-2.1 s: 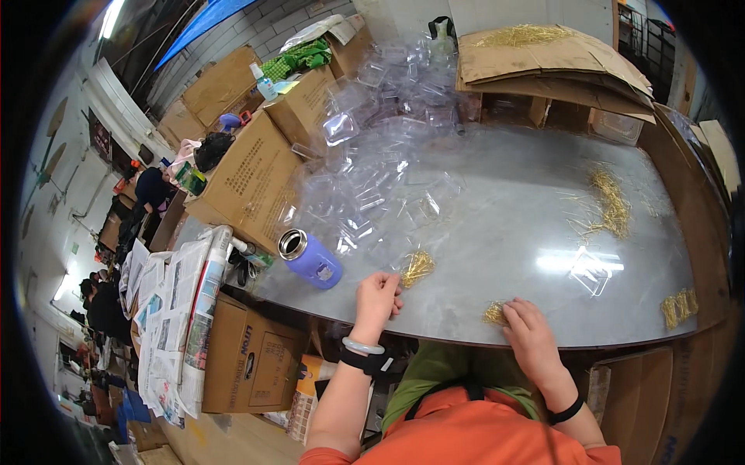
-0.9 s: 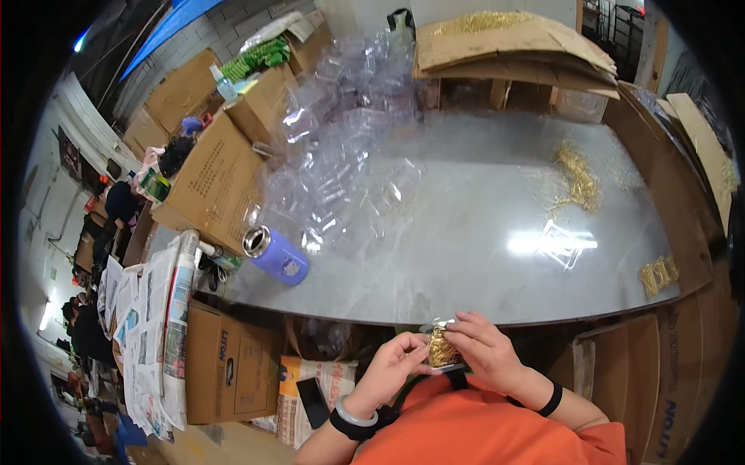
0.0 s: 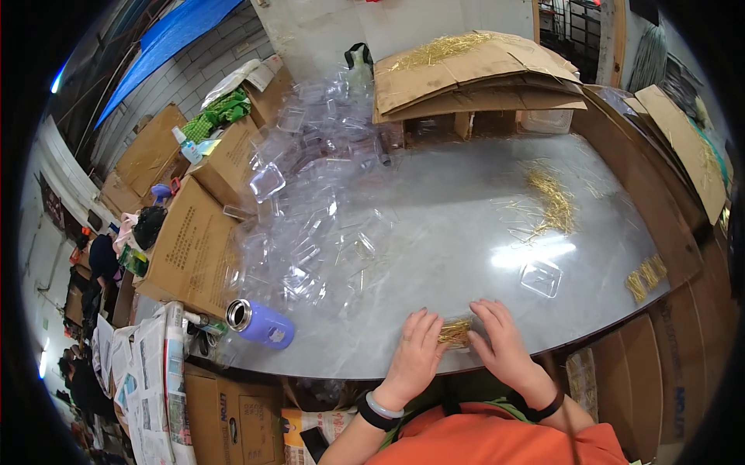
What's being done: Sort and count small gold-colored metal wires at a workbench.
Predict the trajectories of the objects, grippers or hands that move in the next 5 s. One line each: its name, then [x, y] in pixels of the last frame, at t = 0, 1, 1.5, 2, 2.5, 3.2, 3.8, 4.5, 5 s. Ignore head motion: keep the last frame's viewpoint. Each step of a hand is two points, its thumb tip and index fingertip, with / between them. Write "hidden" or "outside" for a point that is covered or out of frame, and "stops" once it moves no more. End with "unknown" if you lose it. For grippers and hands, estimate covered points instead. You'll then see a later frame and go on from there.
clear plastic box of gold wires: [454, 332] [459, 336] [460, 339] [459, 342] [458, 341] [455, 337] [440, 338] [444, 346] [444, 345]
left hand: [443, 345]/[439, 319] [445, 346]/[448, 318] [447, 349]/[453, 328] [447, 350]/[451, 329] [446, 349]/[447, 326] [442, 347]/[446, 327] [438, 352]/[430, 319] [402, 368]/[402, 306] [403, 370]/[406, 307]
right hand: [470, 335]/[470, 308] [469, 339]/[465, 322] [473, 332]/[471, 322] [453, 318]/[458, 316] [455, 321]/[451, 317] [466, 328]/[464, 319] [445, 352]/[453, 318] [438, 344]/[445, 323] [434, 358]/[445, 325]

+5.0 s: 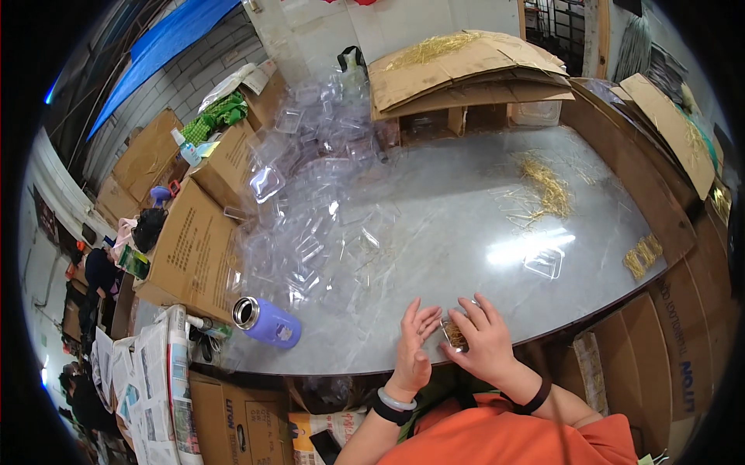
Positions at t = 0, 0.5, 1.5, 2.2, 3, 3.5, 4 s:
clear plastic box of gold wires: [454, 332] [469, 316] [481, 316] [475, 330] [474, 326] [473, 327] [467, 328]
left hand: [419, 356]/[414, 297] [466, 350]/[449, 312] [478, 340]/[458, 304] [476, 346]/[470, 316] [477, 344]/[463, 310] [476, 346]/[465, 311] [472, 349]/[458, 305]
right hand: [445, 347]/[454, 312] [460, 329]/[470, 293] [486, 334]/[497, 292] [491, 328]/[488, 308] [491, 319]/[490, 306] [487, 325]/[486, 309] [481, 329]/[483, 308]

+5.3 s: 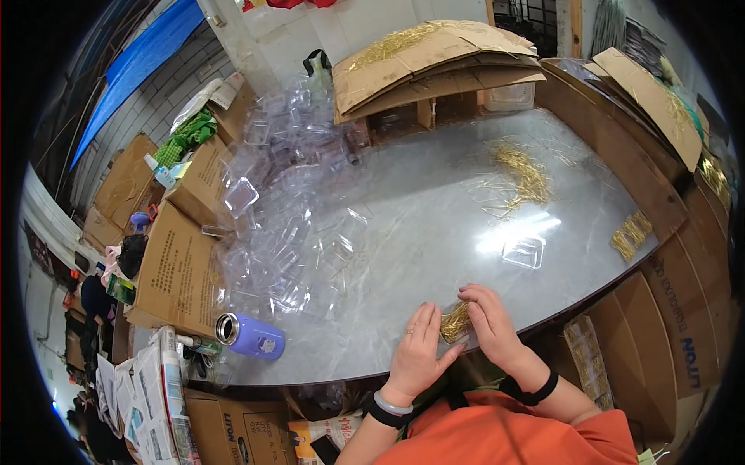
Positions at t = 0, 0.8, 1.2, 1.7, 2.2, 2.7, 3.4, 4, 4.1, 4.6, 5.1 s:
clear plastic box of gold wires: [455, 322] [453, 323] [462, 314] [473, 311] [471, 318] [510, 313] [596, 251] [608, 253] stops
empty clear plastic box: [523, 251] [523, 251] [523, 251] [523, 251] [523, 251] [523, 251] [523, 251] [477, 280] [441, 300] [437, 302] [434, 303]
large bunch of loose gold wires: [524, 174] [524, 174] [524, 174] [524, 174] [524, 174] [524, 174] [524, 174] [524, 174] [524, 174] [451, 175] [464, 187]
left hand: [458, 345]/[438, 308] [443, 357]/[422, 299] [460, 346]/[434, 301] [478, 344]/[450, 297] [468, 338]/[461, 302] [466, 339]/[435, 295] [463, 340]/[443, 299] [466, 331]/[444, 293] [469, 329]/[448, 294] [462, 326]/[439, 298] [276, 329]/[236, 331]
right hand: [459, 318]/[460, 298] [444, 345]/[450, 306] [457, 334]/[466, 294] [472, 334]/[480, 283] [476, 335]/[471, 301] [520, 334]/[525, 306] [588, 267]/[608, 251] [483, 251]/[485, 233] [489, 209]/[494, 190] [463, 179]/[464, 166] [471, 167]/[454, 169]

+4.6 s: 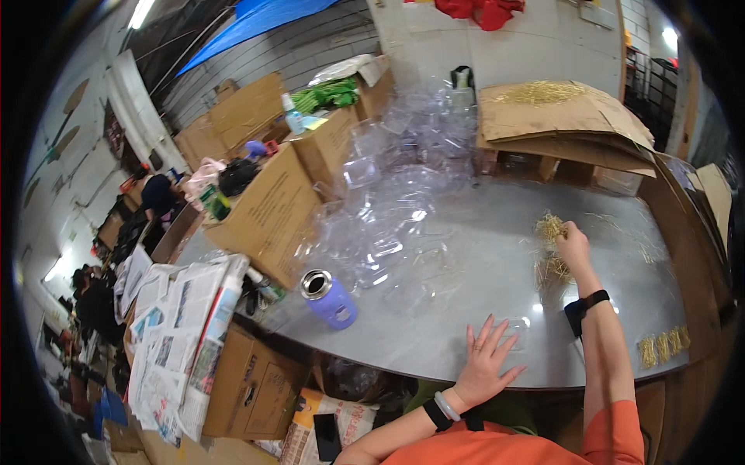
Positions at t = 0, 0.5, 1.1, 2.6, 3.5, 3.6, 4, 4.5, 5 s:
large bunch of loose gold wires: [551, 230] [559, 246] [542, 258] [545, 255] [534, 251] [533, 252] [536, 254] stops
purple thermos bottle: [328, 300] [332, 295] [383, 344] outside hidden hidden hidden hidden hidden
left hand: [515, 365]/[509, 334] [349, 303]/[307, 289] [407, 347]/[361, 321] outside unknown
right hand: [558, 238]/[562, 226] [569, 230]/[554, 226] [560, 246]/[546, 242] [559, 242]/[545, 238] stops

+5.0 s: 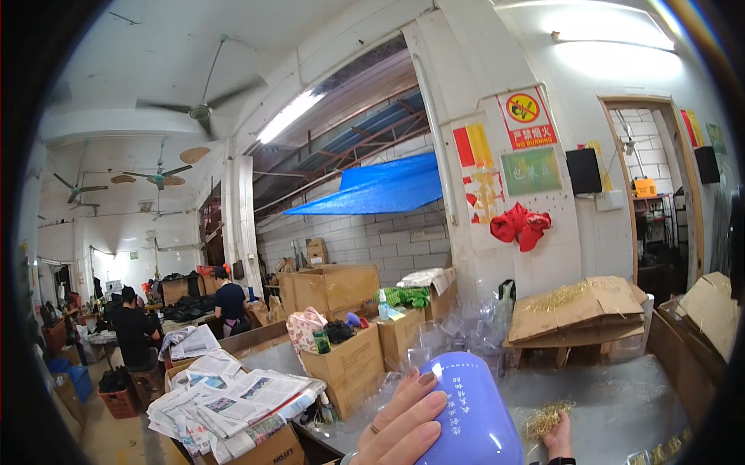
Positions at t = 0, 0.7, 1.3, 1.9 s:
large bunch of loose gold wires: [545, 420] [550, 420] [567, 399] [587, 384]
purple thermos bottle: [468, 415] outside [453, 458] [438, 457]
left hand: [432, 440]/[426, 417] outside/[453, 435] outside/[445, 429] outside/[432, 436]
right hand: [560, 410]/[550, 409] [569, 409]/[554, 406] [577, 390]/[578, 388] [596, 374]/[594, 377]

